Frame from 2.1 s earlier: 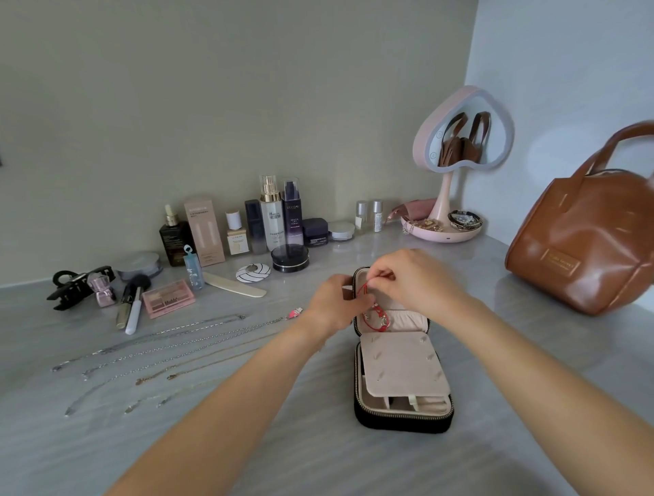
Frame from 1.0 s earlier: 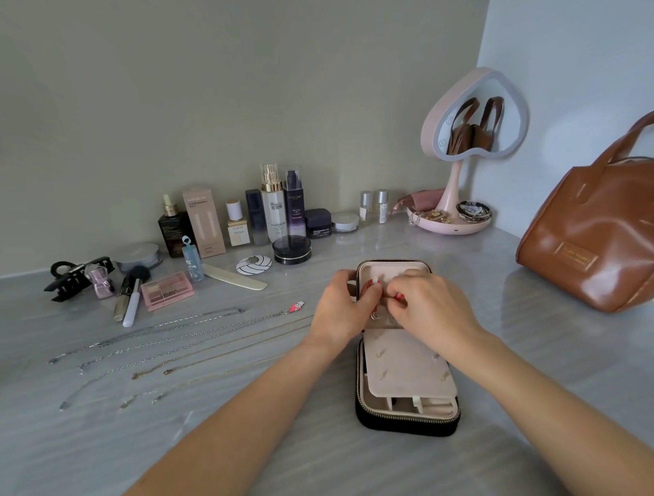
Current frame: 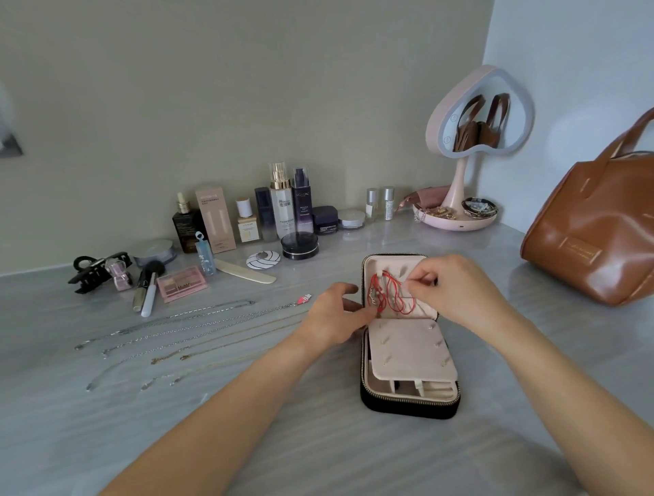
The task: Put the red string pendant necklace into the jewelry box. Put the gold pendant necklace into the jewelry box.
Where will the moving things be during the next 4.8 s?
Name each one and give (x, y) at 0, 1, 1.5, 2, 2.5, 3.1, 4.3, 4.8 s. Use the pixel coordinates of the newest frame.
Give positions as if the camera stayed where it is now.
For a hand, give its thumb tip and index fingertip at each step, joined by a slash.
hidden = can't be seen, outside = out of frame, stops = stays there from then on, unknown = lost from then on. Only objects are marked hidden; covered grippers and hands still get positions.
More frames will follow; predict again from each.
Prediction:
gold pendant necklace: (225, 362) (233, 358) (244, 310) (262, 312) (325, 286) (377, 262) (379, 282) (377, 284)
left hand: (377, 307)/(359, 288) (215, 357)/(216, 356) (232, 307)/(239, 313) (250, 282)/(259, 263) (279, 299)/(291, 289) (367, 259)/(385, 273) (382, 267)/(384, 270) (383, 275)/(370, 265)
right hand: (406, 285)/(404, 289) (245, 349)/(247, 342) (240, 291)/(240, 309) (265, 303)/(263, 311) (297, 260)/(293, 265) (380, 237)/(372, 237) (388, 271)/(387, 272) (376, 255)/(372, 258)

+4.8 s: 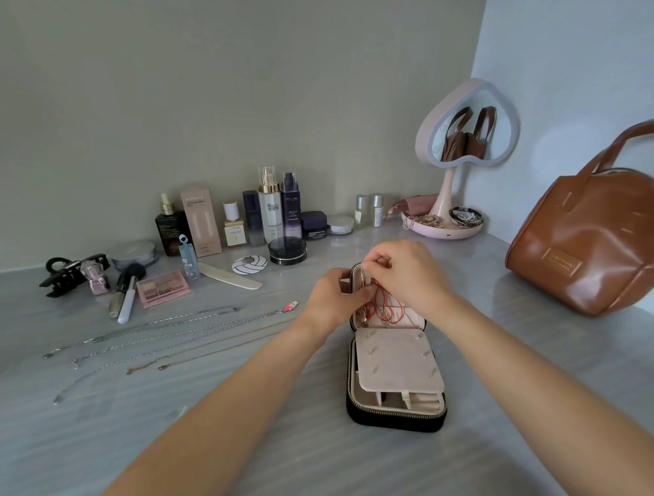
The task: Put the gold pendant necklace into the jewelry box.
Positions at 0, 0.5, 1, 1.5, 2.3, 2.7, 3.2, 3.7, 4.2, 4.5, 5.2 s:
rose-gold necklace with dark pendant: (220, 344) (220, 344) (220, 344) (229, 344) (217, 340) (211, 338) (212, 321) (282, 291) (370, 279) (377, 288) (366, 297)
left hand: (371, 283)/(358, 273) (362, 275)/(356, 270) (360, 302)/(348, 283) (221, 332)/(220, 333) (232, 305)/(248, 314) (232, 310)/(233, 325) (234, 278)/(242, 290) (293, 280)/(304, 294) (371, 265)/(375, 278) (380, 267)/(384, 282) (383, 295)/(360, 281)
right hand: (365, 263)/(361, 266) (380, 269)/(385, 277) (379, 296)/(387, 295) (296, 315)/(295, 323) (249, 318)/(250, 325) (267, 315)/(247, 318) (237, 283)/(240, 301) (319, 244)/(313, 256) (384, 266)/(373, 258) (385, 283)/(372, 279) (362, 269)/(361, 274)

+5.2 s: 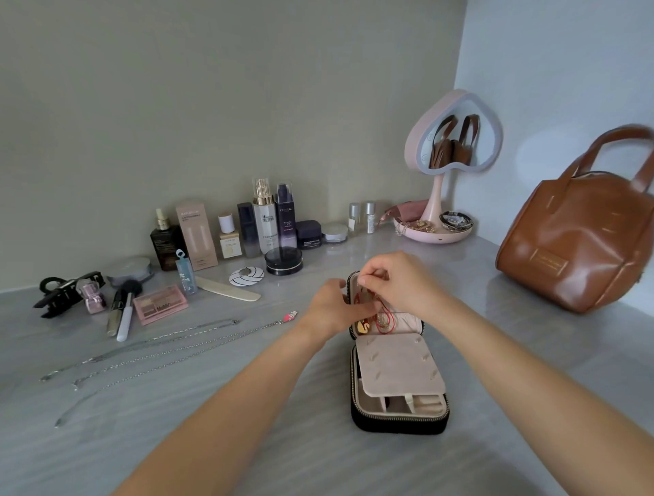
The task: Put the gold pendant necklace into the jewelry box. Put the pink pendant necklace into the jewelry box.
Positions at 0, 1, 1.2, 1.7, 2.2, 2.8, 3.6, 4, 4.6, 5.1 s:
rose-gold necklace with dark pendant: (365, 305) (365, 312) (364, 313) stops
silver necklace with pink pendant: (184, 354) (184, 354) (184, 354) (229, 340) (232, 329) (247, 314) (330, 308) (376, 299) (384, 294) (381, 300)
left hand: (380, 301)/(357, 288) (340, 318)/(332, 307) (268, 328)/(268, 314) (201, 345)/(200, 342) (217, 318)/(212, 325) (208, 272)/(256, 311) (344, 285)/(345, 301) (384, 287)/(384, 294) (391, 295)/(349, 261) (371, 283)/(360, 271)
right hand: (359, 277)/(358, 281) (372, 310)/(376, 304) (345, 308)/(347, 294) (278, 313)/(274, 317) (205, 351)/(212, 347) (234, 266)/(225, 281) (355, 292)/(336, 272) (391, 285)/(388, 292) (378, 271)/(371, 273) (380, 276)/(377, 277)

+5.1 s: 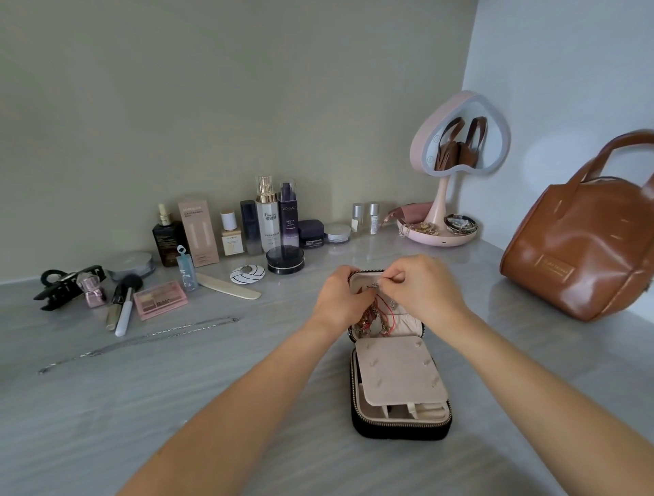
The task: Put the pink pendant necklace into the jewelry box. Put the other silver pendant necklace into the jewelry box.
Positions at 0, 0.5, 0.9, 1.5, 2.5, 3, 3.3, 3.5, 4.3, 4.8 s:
silver necklace with pink pendant: (382, 302) (385, 307) (378, 315) (379, 316) stops
silver chain necklace: (141, 339) (141, 339) (141, 339) (141, 339) (199, 329) (289, 316) (322, 302) (339, 296) (389, 278) (387, 285)
left hand: (373, 285)/(362, 272) (377, 301)/(358, 274) (341, 321)/(342, 322) (349, 311)/(353, 309) (178, 328)/(179, 337) (291, 301)/(289, 304) (337, 286)/(326, 283) (360, 267)/(349, 264) (380, 284)/(386, 300) (399, 272)/(396, 285)
right hand: (382, 278)/(379, 278) (393, 302)/(392, 303) (387, 312)/(386, 316) (394, 315)/(395, 326) (287, 324)/(288, 332) (280, 323)/(281, 318) (316, 306)/(321, 306) (330, 291)/(330, 292) (403, 270)/(404, 268) (397, 287)/(388, 269)

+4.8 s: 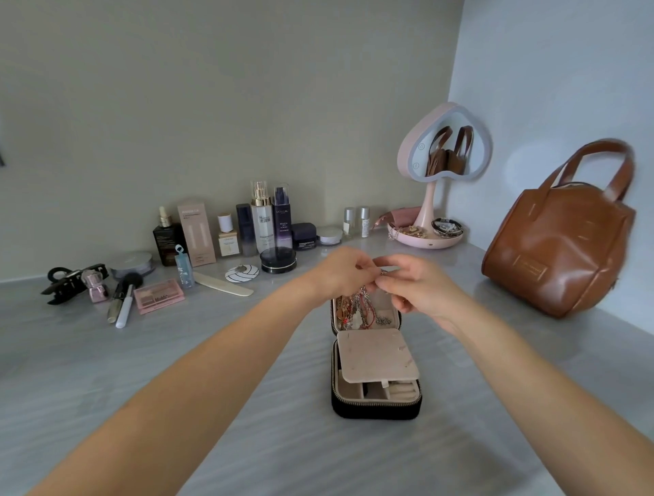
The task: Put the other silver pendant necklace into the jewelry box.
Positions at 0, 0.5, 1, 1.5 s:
silver chain necklace: (372, 283) (377, 295) (373, 288) (373, 302)
left hand: (378, 268)/(375, 280) (371, 267)/(361, 251) (375, 286)/(364, 273) (372, 282)/(364, 271)
right hand: (376, 282)/(368, 266) (379, 279)/(375, 283) (381, 273)/(378, 277) (385, 272)/(387, 277)

